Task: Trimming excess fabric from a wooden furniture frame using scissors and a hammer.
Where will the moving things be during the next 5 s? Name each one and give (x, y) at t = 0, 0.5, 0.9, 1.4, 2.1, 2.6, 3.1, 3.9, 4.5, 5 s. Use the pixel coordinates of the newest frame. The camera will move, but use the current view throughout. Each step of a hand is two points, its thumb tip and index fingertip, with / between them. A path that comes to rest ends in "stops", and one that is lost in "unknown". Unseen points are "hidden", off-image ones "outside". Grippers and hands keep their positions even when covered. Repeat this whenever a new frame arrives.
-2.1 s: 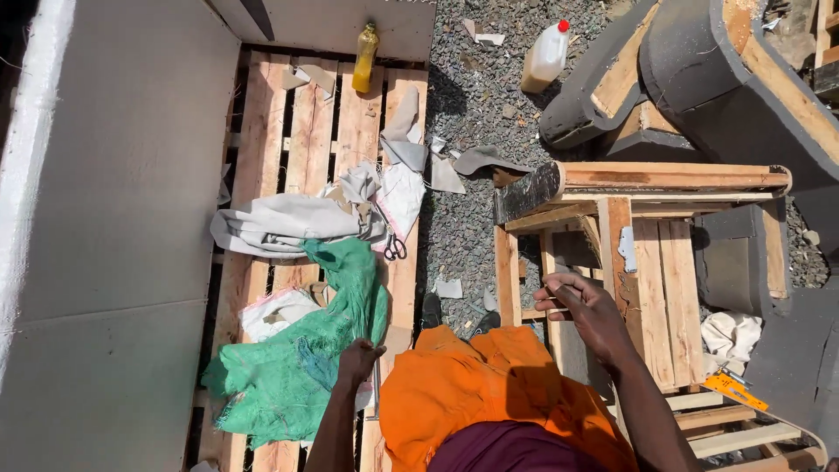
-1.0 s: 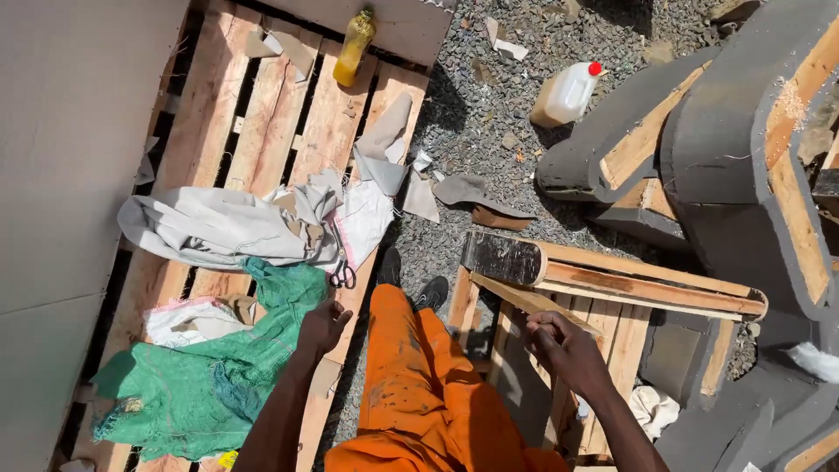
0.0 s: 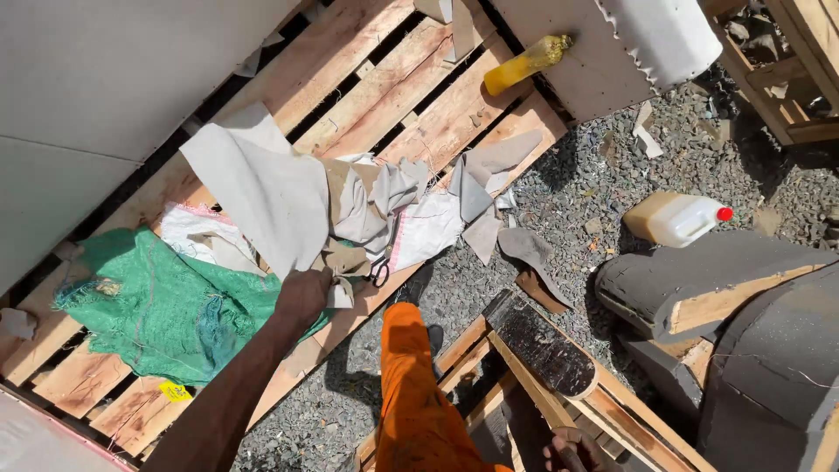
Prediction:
large beige fabric with grey backing: (282, 203) outside outside outside hidden hidden hidden outside hidden outside
left hand: (332, 278)/(326, 279) outside outside outside outside outside outside (411, 429)/(412, 442) outside outside
right hand: (560, 434)/(555, 430) (552, 432)/(531, 411) outside outside outside outside outside outside outside outside

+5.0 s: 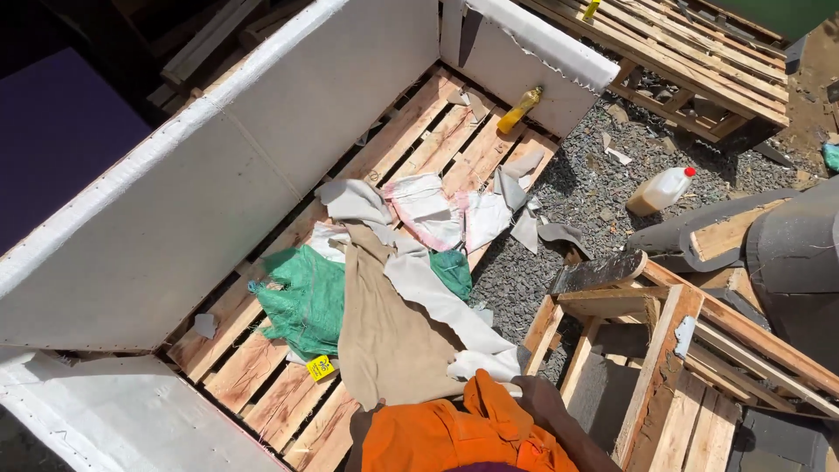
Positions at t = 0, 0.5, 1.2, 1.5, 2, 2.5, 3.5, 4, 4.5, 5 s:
large beige fabric with grey backing: (393, 321) (415, 300) (428, 288) (430, 314) (412, 291) (427, 318) (424, 302) (420, 305) (419, 303) (429, 302)
left hand: (385, 392)/(383, 405) (362, 355)/(364, 360) (342, 327)/(346, 326) (346, 331)/(351, 334) (376, 317)/(381, 326) (406, 346)/(405, 349) (389, 343)/(387, 348) (401, 340)/(397, 353) (422, 365)/(415, 367) (415, 337)/(402, 353)
right hand: (515, 398)/(514, 386) (503, 378)/(508, 360) (522, 339)/(528, 334) (515, 345)/(522, 338) (488, 330)/(496, 328) (516, 323)/(526, 306) (512, 325)/(509, 321) (513, 327)/(506, 326) (536, 303)/(526, 301) (524, 339)/(512, 337)

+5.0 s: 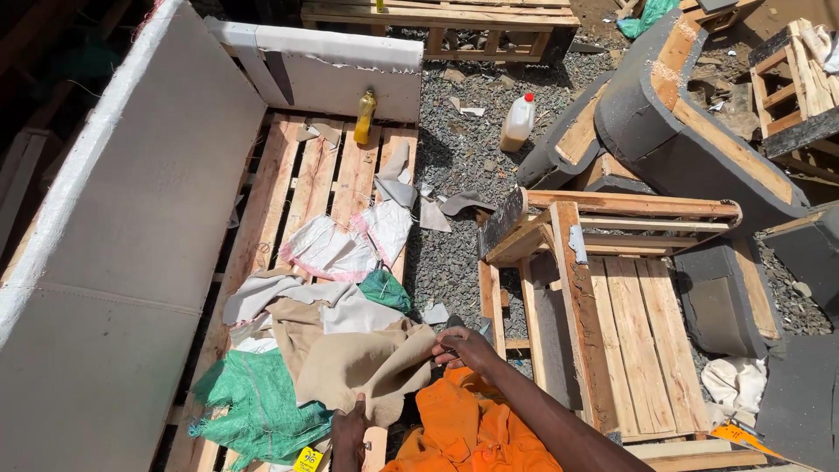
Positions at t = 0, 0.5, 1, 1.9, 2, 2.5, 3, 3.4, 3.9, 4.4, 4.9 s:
large beige fabric with grey backing: (351, 357) (351, 358) (349, 359) (354, 348) (351, 347) (350, 351) (353, 355) (367, 352) (395, 266) (397, 271) (322, 254)
left hand: (362, 394)/(361, 416) (354, 390)/(360, 412) (356, 393)/(359, 410) (392, 375)/(379, 375) (388, 378)/(383, 380) (370, 372)/(376, 380) (341, 374)/(354, 361) (283, 384)/(295, 363) (431, 220)/(434, 210) (381, 307)/(369, 290) (155, 298)/(179, 313)
right hand: (446, 338)/(438, 341) (445, 342)/(439, 344) (443, 345)/(438, 349) (438, 294)/(424, 284) (445, 277)/(429, 267) (431, 331)/(423, 320) (443, 374)/(421, 367) (455, 313)/(449, 315) (476, 246)/(472, 234) (445, 267)/(434, 262) (395, 154)/(389, 152)

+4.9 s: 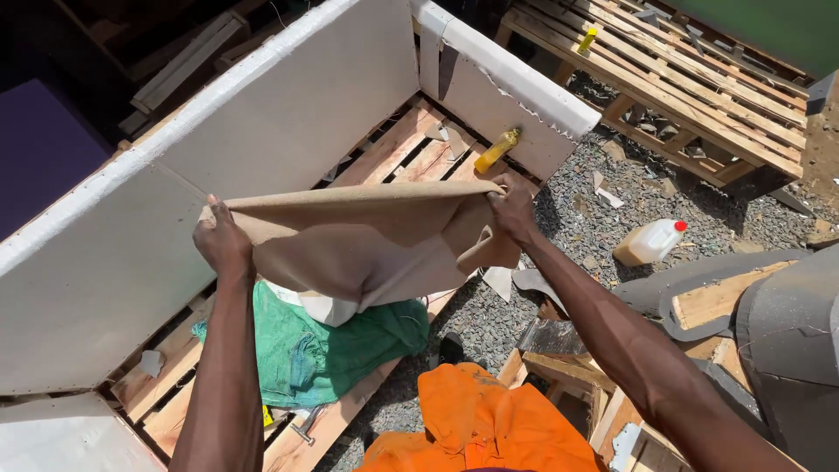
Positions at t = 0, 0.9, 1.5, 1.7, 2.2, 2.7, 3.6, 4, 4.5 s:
large beige fabric with grey backing: (367, 243) (421, 250) (380, 238) (370, 202) (337, 201) (330, 210) (397, 239) (392, 228) (424, 287)
black-handled scissors: hidden hidden hidden hidden (347, 268) (370, 297) (412, 354) (417, 313) (425, 335)
left hand: (210, 190)/(222, 212) (313, 334)/(321, 351) (294, 326)/(283, 344) (276, 246)/(268, 265) (315, 279)/(319, 291) (330, 310)/(327, 319) (362, 383)/(353, 395) (360, 390)/(352, 403) (364, 397)/(349, 423)
right hand: (491, 197)/(487, 192) (539, 313)/(529, 297) (470, 276)/(465, 269) (462, 213)/(463, 204) (369, 323)/(368, 326) (358, 302)/(355, 310) (411, 348)/(404, 361) (400, 325)/(416, 333) (441, 436)/(441, 452)

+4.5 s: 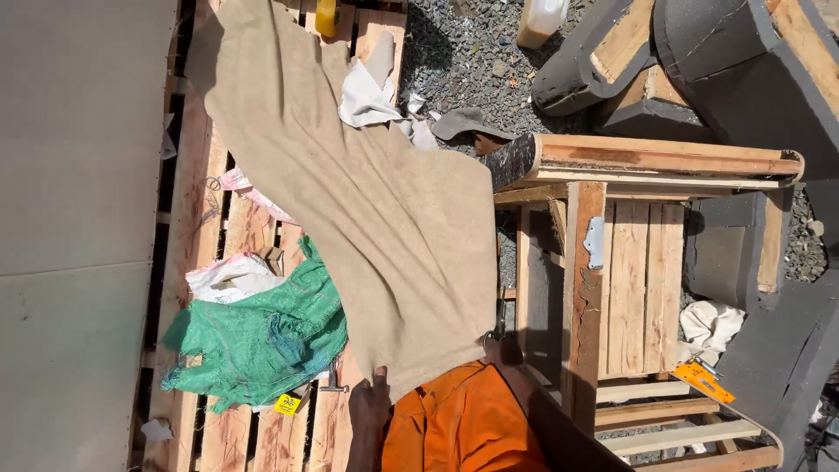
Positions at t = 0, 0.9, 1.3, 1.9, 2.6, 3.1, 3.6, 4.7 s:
large beige fabric with grey backing: (374, 223) (328, 228) (377, 265) (521, 97) (490, 257) (470, 312) (479, 302) (499, 316)
black-handled scissors: (394, 286) (443, 382) outside outside (755, 368) (678, 414) (645, 398) outside
left hand: (383, 370)/(387, 400) (401, 323)/(406, 319) (384, 259)/(389, 263) outside (327, 345)/(340, 350) (292, 394)/(300, 403) (342, 410)/(340, 410) (575, 367)/(558, 373)
right hand: (482, 340)/(490, 352) (452, 422)/(455, 398) outside/(702, 471) outside (682, 329)/(698, 345) (627, 384)/(636, 386) (599, 388)/(607, 389) (649, 445)/(647, 459)

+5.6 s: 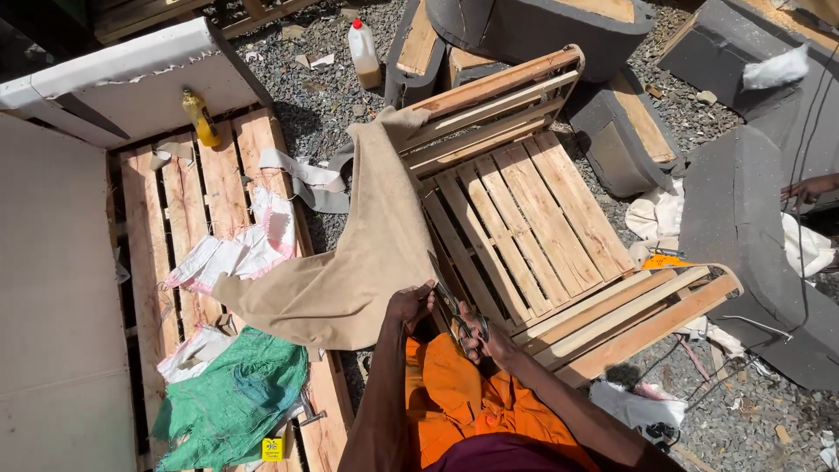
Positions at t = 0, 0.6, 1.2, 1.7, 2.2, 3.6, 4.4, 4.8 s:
large beige fabric with grey backing: (361, 256) (354, 266) (331, 255) (322, 259) (315, 250) (353, 256) (322, 248) (293, 228)
black-handled scissors: (452, 304) (452, 307) (435, 295) (424, 278) (424, 272) (378, 189) (400, 210) (416, 236)
left hand: (432, 283)/(427, 294) (434, 291)/(426, 305) (419, 283)/(416, 286) (423, 288)/(418, 295) (427, 308)/(416, 313) (454, 361)/(451, 363) (409, 343)/(393, 341) (305, 276)/(299, 284)
right hand: (467, 309)/(460, 339) (459, 312)/(467, 339) (444, 304)/(448, 335) (423, 287)/(440, 310) (420, 277)/(434, 301) (376, 183)/(389, 219) (388, 229)/(414, 242) (406, 273)/(428, 260)

